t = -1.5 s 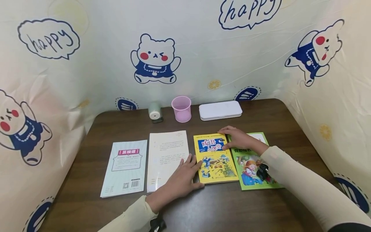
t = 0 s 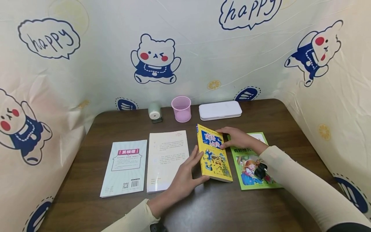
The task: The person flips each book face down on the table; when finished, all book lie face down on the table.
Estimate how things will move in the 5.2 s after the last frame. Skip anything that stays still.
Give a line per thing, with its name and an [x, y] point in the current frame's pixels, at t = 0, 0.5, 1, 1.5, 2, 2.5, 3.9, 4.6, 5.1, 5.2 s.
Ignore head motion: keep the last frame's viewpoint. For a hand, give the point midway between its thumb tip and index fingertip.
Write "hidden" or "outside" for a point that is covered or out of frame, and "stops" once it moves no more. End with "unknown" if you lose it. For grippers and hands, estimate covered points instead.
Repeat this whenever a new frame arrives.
yellow book: [214, 153] [212, 152] [210, 153] [208, 153] [205, 152] [199, 152] [209, 155] [211, 157] stops
right hand: [212, 139] [209, 139] [204, 135] [199, 129] [195, 124] [194, 125] [207, 127] [212, 133] [216, 137] [217, 138]

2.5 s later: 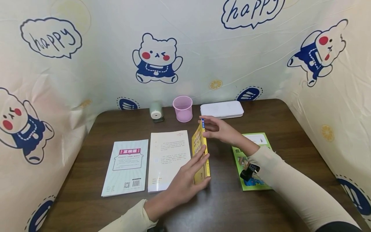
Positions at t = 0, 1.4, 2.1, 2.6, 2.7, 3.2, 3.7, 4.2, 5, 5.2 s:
yellow book: [201, 152] [211, 155] [213, 157] stops
left hand: [205, 167] [208, 173] [203, 175] stops
right hand: [195, 125] [209, 127] [213, 133] [218, 137] [218, 138] [218, 140] [217, 140] [220, 140] [237, 139] [241, 139]

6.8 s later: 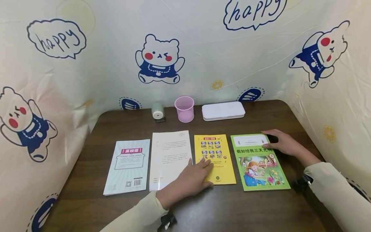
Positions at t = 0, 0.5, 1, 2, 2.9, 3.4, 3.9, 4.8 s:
green book: [259, 161] [259, 161] [259, 161] [260, 161] [259, 158] [255, 156] [252, 155] [248, 149]
left hand: [208, 175] [227, 178] [241, 179] [244, 179] [249, 167] [250, 165] [252, 166] [255, 168]
right hand: [257, 139] [257, 139] [257, 139] [257, 139] [255, 140] [250, 139] [243, 136] [241, 119]

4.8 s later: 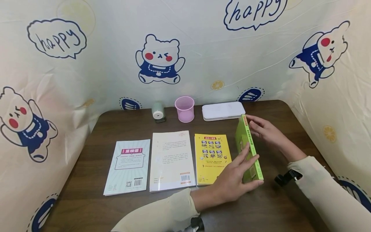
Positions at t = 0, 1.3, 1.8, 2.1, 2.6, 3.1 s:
green book: [248, 149] [252, 153] [255, 156] [258, 158] [263, 161] [262, 161]
left hand: [256, 168] [255, 171] [250, 181] [248, 183] stops
right hand: [242, 119] [249, 120] [251, 123] [252, 126] [261, 131] [263, 136]

